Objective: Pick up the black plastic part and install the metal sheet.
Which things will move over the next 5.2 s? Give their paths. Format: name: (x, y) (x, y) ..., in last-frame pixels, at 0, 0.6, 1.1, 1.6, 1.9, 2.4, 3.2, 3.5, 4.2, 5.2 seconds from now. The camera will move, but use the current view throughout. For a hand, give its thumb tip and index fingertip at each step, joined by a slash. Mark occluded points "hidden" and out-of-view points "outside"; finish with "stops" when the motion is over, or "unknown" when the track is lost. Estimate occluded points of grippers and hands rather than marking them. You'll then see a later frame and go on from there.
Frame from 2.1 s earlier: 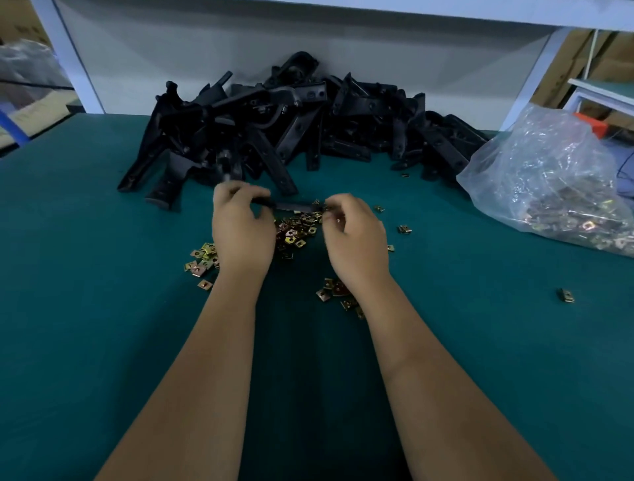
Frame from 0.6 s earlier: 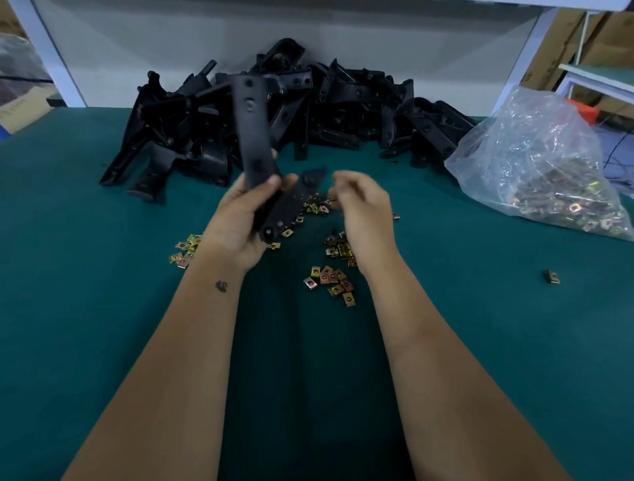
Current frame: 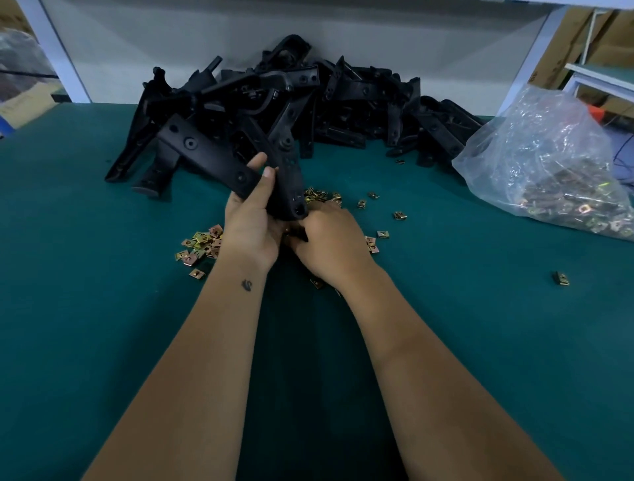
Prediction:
black plastic angled bracket: (253, 183) (273, 188) (280, 188) (284, 189) (283, 190) (285, 193) (224, 177) (227, 178) (227, 176) (265, 180)
small brass metal clip: hidden (341, 182) (342, 172) (338, 174) (336, 174) (333, 177) (265, 147) (271, 151) (262, 146) (300, 158)
left hand: (271, 172)/(267, 156) (296, 181)/(290, 169) (309, 184)/(299, 172) (314, 186)/(303, 170) (315, 187)/(304, 169) (317, 195)/(313, 180) (263, 178)/(247, 164) (263, 186)/(252, 160) (256, 183)/(249, 171) (297, 192)/(290, 178)
right hand: (286, 231)/(291, 222) (338, 190)/(338, 178) (339, 182)/(342, 171) (340, 183)/(338, 173) (336, 183)/(339, 171) (333, 182)/(339, 176) (322, 193)/(310, 180) (287, 235)/(283, 226) (272, 246)/(283, 240) (322, 189)/(320, 185)

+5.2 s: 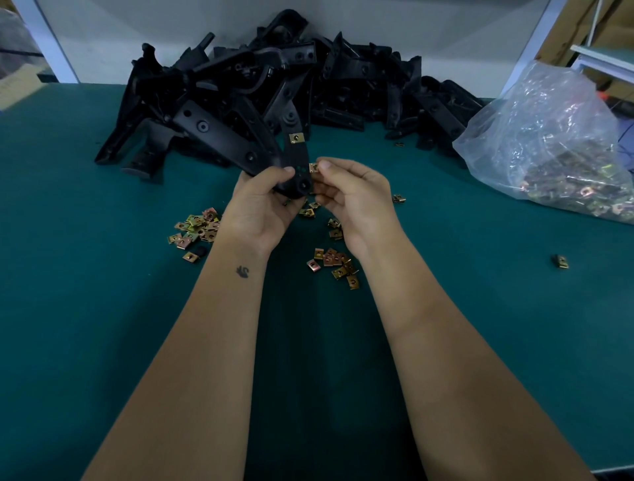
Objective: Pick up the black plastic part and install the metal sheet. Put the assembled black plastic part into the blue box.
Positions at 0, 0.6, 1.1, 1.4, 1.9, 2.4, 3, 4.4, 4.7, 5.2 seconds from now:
black plastic angled bracket: (260, 161) (265, 159) (266, 158) (265, 160) (264, 161) (278, 157) (441, 180) hidden hidden hidden
small brass metal clip: (296, 138) (305, 136) (309, 140) (307, 138) (304, 135) (321, 128) (485, 132) hidden hidden hidden
small brass metal clip: (314, 167) (317, 169) (313, 172) (311, 172) (314, 168) (334, 159) (507, 158) hidden hidden hidden
left hand: (293, 173)/(286, 159) (301, 175)/(283, 144) (304, 179)/(285, 145) (306, 177)/(287, 150) (297, 176)/(284, 156) (294, 165)/(299, 163) (389, 160)/(388, 173) outside outside (287, 180)/(306, 181)
right hand: (319, 170)/(317, 165) (318, 171)/(318, 169) (315, 174)/(313, 173) (314, 171)/(312, 170) (298, 167)/(309, 177) (319, 158)/(324, 159) (465, 176)/(467, 183) outside outside (336, 192)/(340, 169)

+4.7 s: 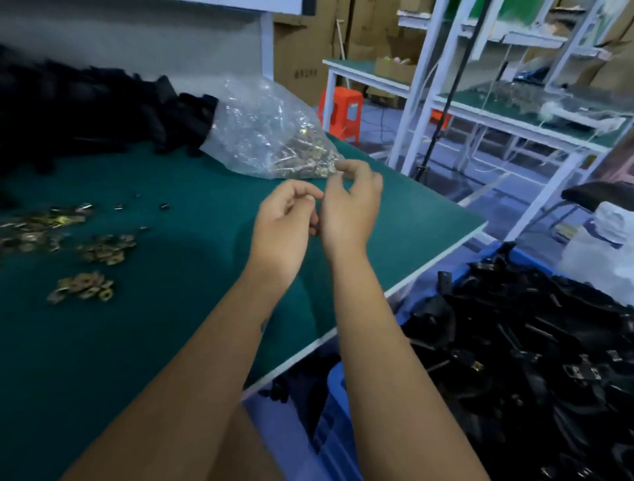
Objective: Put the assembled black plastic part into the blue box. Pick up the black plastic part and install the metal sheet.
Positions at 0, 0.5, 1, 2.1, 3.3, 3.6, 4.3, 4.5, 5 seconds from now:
black plastic angled bracket: outside outside outside (36, 155) outside outside (24, 196) (49, 201) (65, 205)
small brass metal clip: hidden hidden hidden hidden hidden (69, 207) (55, 185) (67, 181) (69, 185)
left hand: (304, 205)/(322, 203) outside outside/(17, 195) (21, 192)/(31, 179) outside outside outside (10, 216)/(10, 194) (25, 219)/(21, 196)
right hand: (337, 178)/(336, 164) (69, 219)/(72, 194) (55, 235)/(52, 220) (72, 200)/(66, 184) (66, 239)/(61, 234) (69, 211)/(55, 204) (63, 188)/(54, 185) (73, 185)/(62, 173) (75, 186)/(74, 185)

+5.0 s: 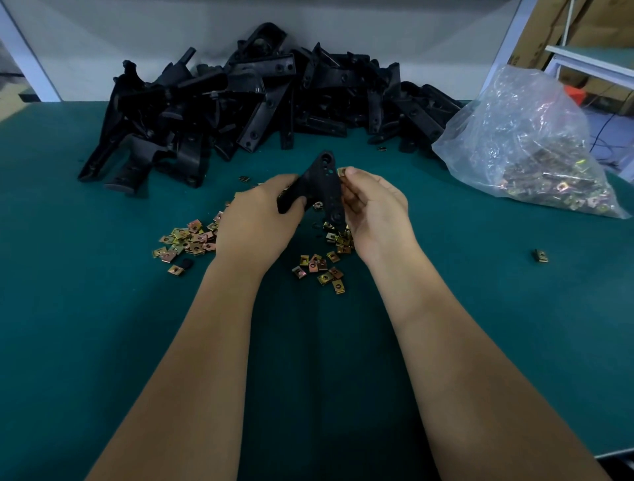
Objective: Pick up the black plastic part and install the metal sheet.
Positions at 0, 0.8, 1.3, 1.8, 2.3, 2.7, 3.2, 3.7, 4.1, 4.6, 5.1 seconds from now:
black plastic angled bracket: (316, 184) (319, 188) (316, 187) (310, 185) (289, 170) (264, 153) (263, 153) (274, 165) (278, 166) (286, 168) (285, 163)
small brass metal clip: (342, 173) (342, 176) (343, 180) (336, 178) (303, 153) (274, 141) (272, 141) (284, 148) (289, 150) (300, 153) (299, 150)
small brass metal clip: hidden hidden hidden hidden hidden hidden (311, 194) (325, 170) (315, 181) stops
left hand: (299, 195)/(298, 173) (303, 197)/(306, 178) (304, 199)/(306, 176) (302, 196)/(303, 176) (273, 177)/(267, 150) (248, 171)/(237, 148) (247, 172)/(236, 150) (255, 176)/(246, 154) (259, 178)/(249, 154) (267, 177)/(258, 152) (267, 176)/(257, 149)
right hand: (344, 174)/(348, 175) (340, 178)/(342, 178) (323, 179)/(344, 175) (323, 175)/(334, 189) (330, 171)/(319, 183) (291, 222)/(296, 214) (312, 197)/(307, 182) (330, 176)/(324, 167) (316, 188)/(318, 177) (318, 186)/(316, 178) (301, 183)/(320, 176)

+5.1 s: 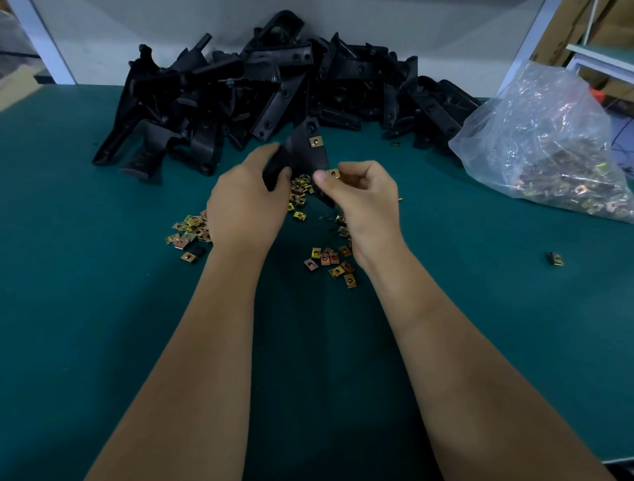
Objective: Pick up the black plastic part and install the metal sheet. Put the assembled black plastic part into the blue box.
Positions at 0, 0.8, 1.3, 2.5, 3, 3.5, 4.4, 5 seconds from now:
black plastic angled bracket: (299, 155) (299, 151) (304, 151) (259, 156) (285, 160) (351, 170) outside outside
small brass metal clip: (316, 142) (319, 139) (324, 141) (208, 113) (243, 131) (318, 139) hidden hidden
small brass metal clip: (334, 174) (330, 172) (332, 174) (241, 99) (267, 112) (343, 119) outside hidden
left hand: (283, 166)/(273, 139) (284, 163)/(272, 136) (290, 164)/(278, 137) (263, 158)/(254, 169) (279, 158)/(273, 151) (339, 165)/(314, 141) outside outside
right hand: (316, 175)/(336, 169) (313, 174)/(329, 175) (317, 175)/(329, 188) (313, 177)/(311, 175) (337, 163)/(343, 161) (374, 167)/(371, 174) outside outside

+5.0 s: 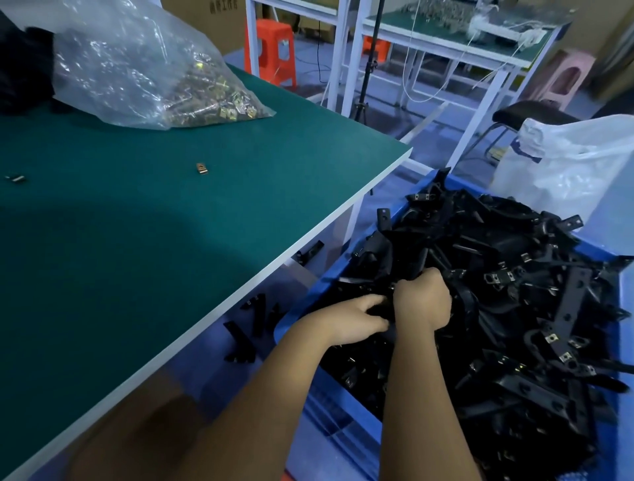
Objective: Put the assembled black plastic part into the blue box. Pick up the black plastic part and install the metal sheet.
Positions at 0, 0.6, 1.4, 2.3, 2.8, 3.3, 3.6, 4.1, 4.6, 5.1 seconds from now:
left hand: (386, 322)/(385, 294) (351, 303)/(357, 295) (10, 191)/(39, 205) outside outside outside outside outside outside outside
right hand: (410, 288)/(416, 282) (408, 248)/(412, 239) (31, 161)/(21, 177) outside outside outside outside outside outside outside

